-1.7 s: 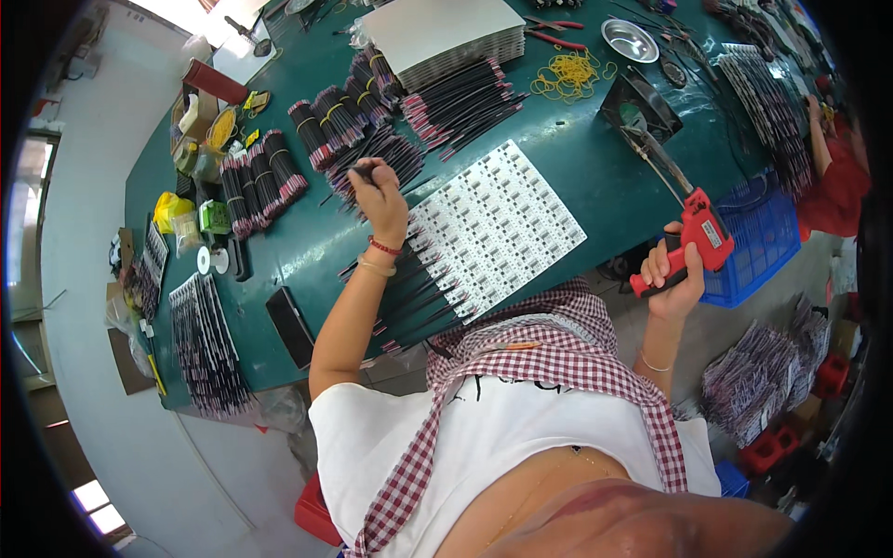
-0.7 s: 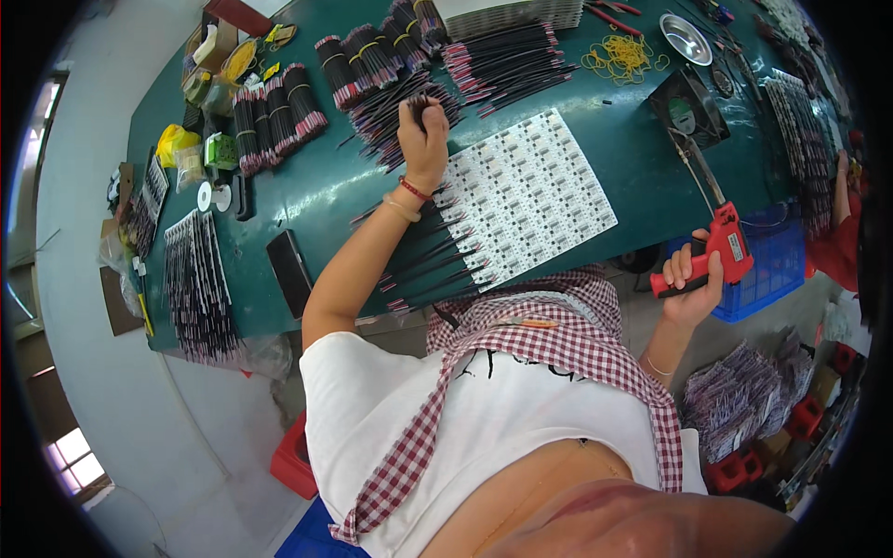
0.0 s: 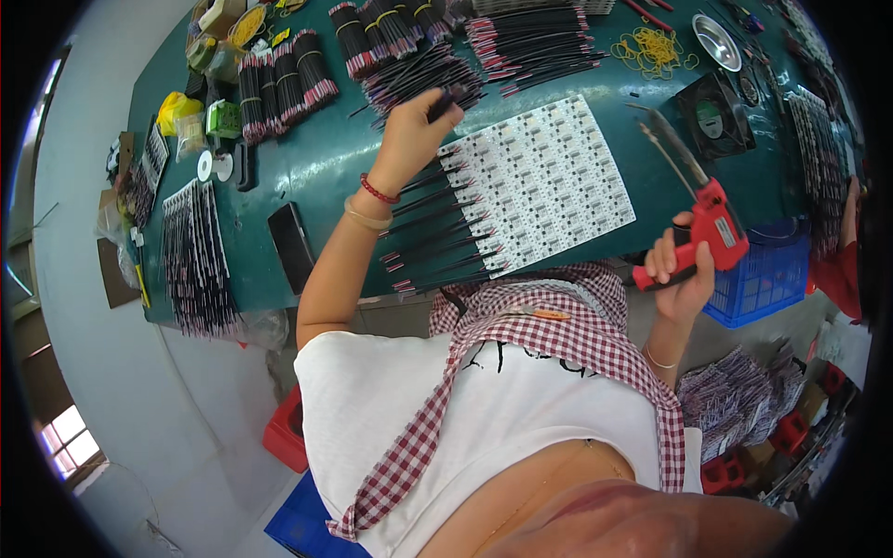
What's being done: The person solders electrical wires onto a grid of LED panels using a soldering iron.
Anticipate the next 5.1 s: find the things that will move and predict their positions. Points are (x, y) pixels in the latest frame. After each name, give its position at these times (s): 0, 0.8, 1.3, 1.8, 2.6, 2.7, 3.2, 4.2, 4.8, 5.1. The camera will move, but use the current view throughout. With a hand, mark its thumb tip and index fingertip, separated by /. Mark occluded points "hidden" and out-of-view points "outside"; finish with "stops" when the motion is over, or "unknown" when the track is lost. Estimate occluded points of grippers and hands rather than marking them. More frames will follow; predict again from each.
red soldering gun: (713, 216) (609, 179) (556, 182) (555, 185) (557, 184) (558, 183) (557, 182) (537, 184) (540, 182) (548, 181)
handful of black wires: (441, 106) (428, 157) (443, 156) (447, 155) (451, 154) (450, 155) (450, 153) (438, 152) stops
left hand: (458, 112)/(451, 108) (440, 159)/(431, 157) (449, 162)/(441, 159) (450, 161)/(442, 159) (452, 161)/(442, 158) (451, 161)/(441, 159) (452, 160)/(443, 157) (447, 160)/(435, 157) stops
right hand: (705, 237)/(675, 213) (613, 201)/(590, 192) (550, 211)/(543, 207) (549, 212)/(543, 214) (549, 212)/(544, 216) (549, 210)/(546, 220) (550, 209)/(542, 211) (527, 211)/(532, 220) (533, 205)/(535, 219) (540, 208)/(543, 221)

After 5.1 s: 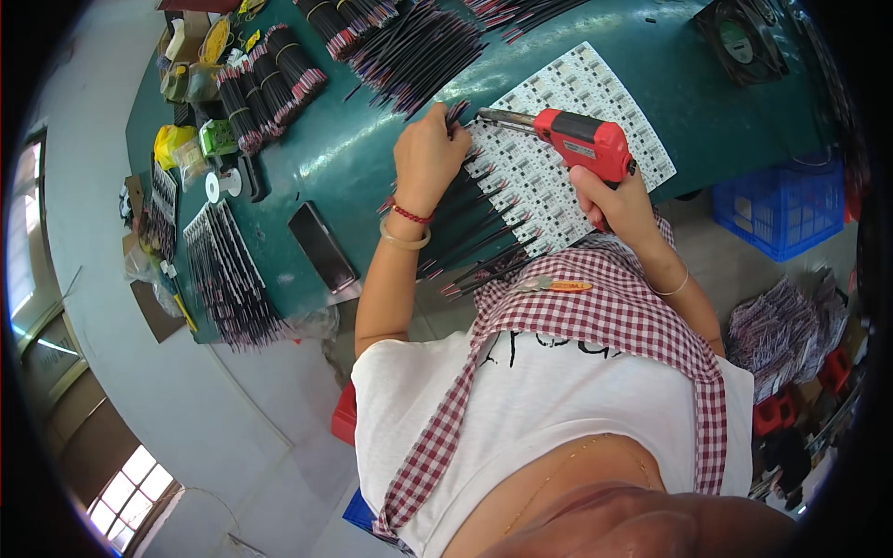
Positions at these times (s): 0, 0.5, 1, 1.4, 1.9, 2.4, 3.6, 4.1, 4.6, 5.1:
right hand: (571, 173)/(577, 185) (575, 170)/(576, 178) (575, 170)/(574, 177) (578, 168)/(571, 168) (579, 166)/(571, 168) (576, 172)/(581, 194) (577, 173)/(569, 169) stops

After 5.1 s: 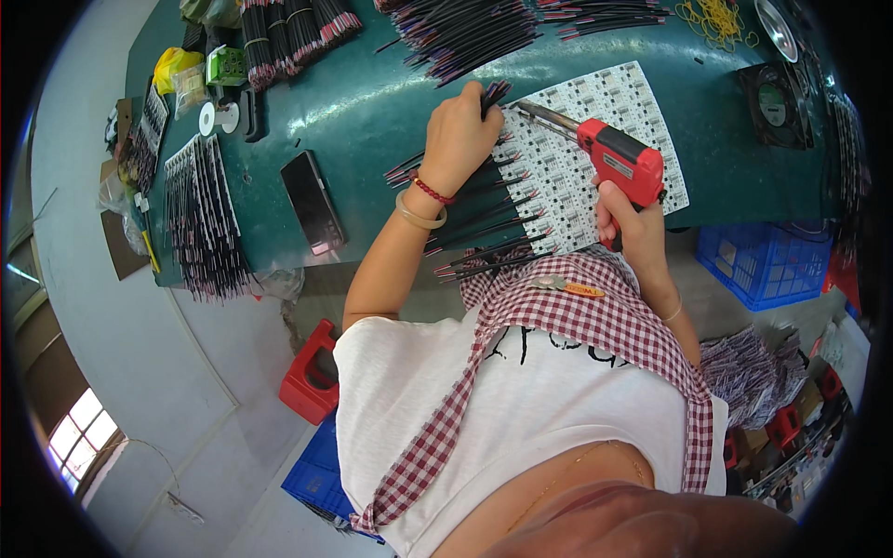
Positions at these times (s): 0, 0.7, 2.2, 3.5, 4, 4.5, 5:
red soldering gun: (615, 155) (819, 244) (791, 227) (631, 169) (633, 169) (632, 165) (640, 151)
handful of black wires: (485, 100) (482, 101) (481, 101) (502, 98) stops
right hand: (605, 183)/(595, 180) (813, 259)/(795, 225) (790, 248)/(770, 214) (616, 197)/(608, 195) (619, 199)/(609, 187) (621, 190)/(608, 184) (639, 173)/(617, 174)

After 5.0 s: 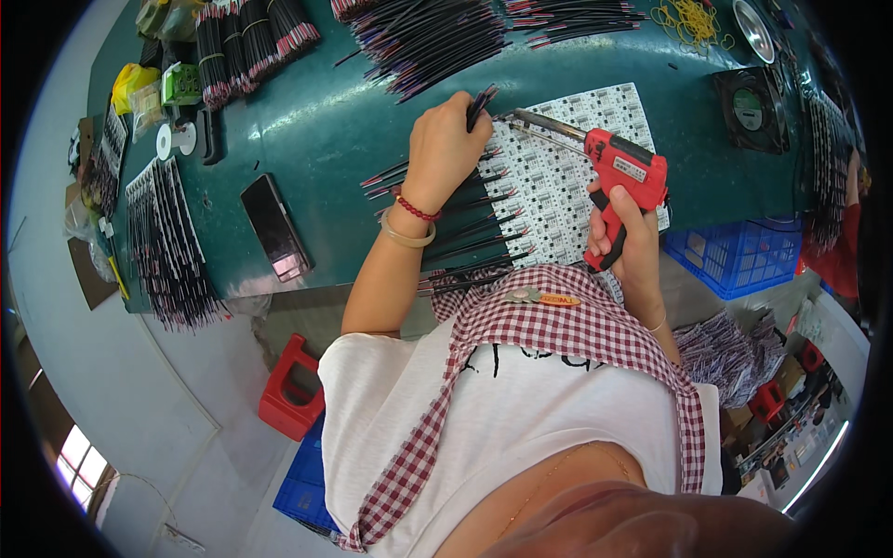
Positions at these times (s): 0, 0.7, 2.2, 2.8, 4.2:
red soldering gun: (618, 163) (622, 158) (819, 268) (793, 263) (819, 165)
handful of black wires: (474, 110) (471, 107) (374, 102) (523, 396) (428, 225)
left hand: (487, 113)/(466, 121) (486, 112)/(467, 117) (384, 78)/(399, 85) (488, 461)/(541, 445) (380, 174)/(403, 177)
right hand: (617, 187)/(594, 186) (625, 177)/(597, 182) (822, 276)/(811, 238) (817, 268)/(811, 238) (817, 156)/(805, 154)

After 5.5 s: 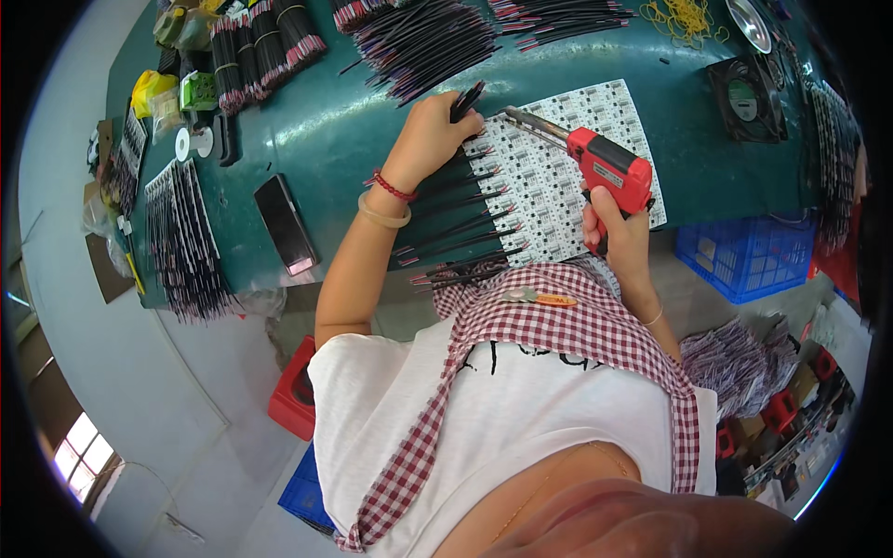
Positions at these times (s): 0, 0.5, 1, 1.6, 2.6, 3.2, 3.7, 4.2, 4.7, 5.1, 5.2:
handful of black wires: (462, 105) (466, 106) (458, 102) (469, 107) (478, 103) (479, 101) (481, 101) (477, 103) (483, 109) stops
right hand: (594, 190)/(583, 186) (591, 190)/(581, 189) (594, 192)/(592, 211) (592, 190)/(581, 191) (578, 199)/(579, 206) (577, 199)/(581, 203) (579, 200)/(582, 205) (596, 202)/(586, 193) (583, 204)/(583, 210) stops

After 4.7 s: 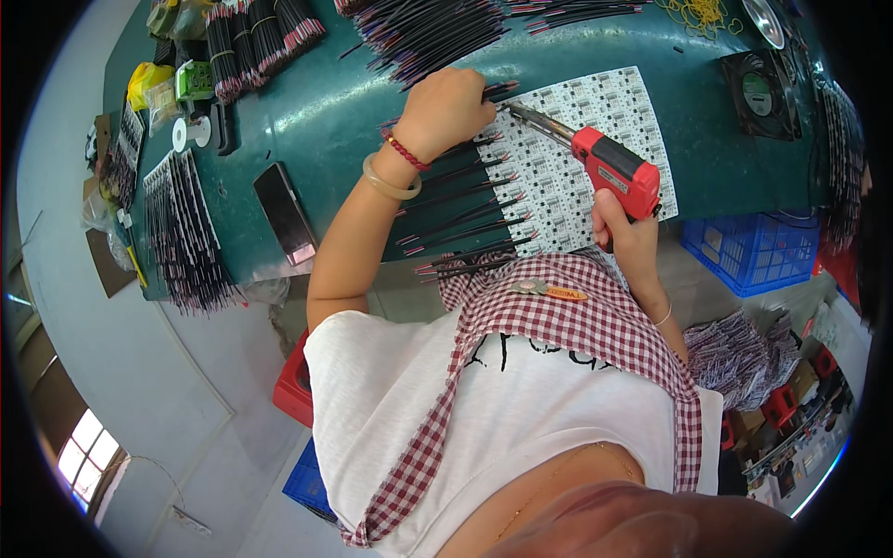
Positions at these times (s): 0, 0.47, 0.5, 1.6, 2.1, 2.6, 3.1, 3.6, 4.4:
red soldering gun: (610, 165) (609, 165) (609, 166) (605, 165) (646, 192) (658, 205) (630, 193) (638, 197) (625, 193)
handful of black wires: (491, 93) (493, 93) (493, 93) (494, 91) (492, 91) (453, 108) (480, 115) (470, 114) (481, 120)
left hand: (486, 105)/(469, 102) (484, 106)/(470, 104) (484, 107)/(470, 104) (484, 104)/(469, 100) (486, 102)/(469, 93) (465, 110)/(454, 101) (494, 128)/(476, 119) (487, 120)/(469, 112) (487, 131)/(472, 128)
right hand: (595, 194)/(595, 200) (597, 192)/(595, 202) (594, 192)/(594, 203) (596, 192)/(589, 199) (632, 218)/(617, 229) (650, 230)/(629, 206) (618, 219)/(601, 205) (627, 221)/(611, 202) (611, 217)/(601, 234)

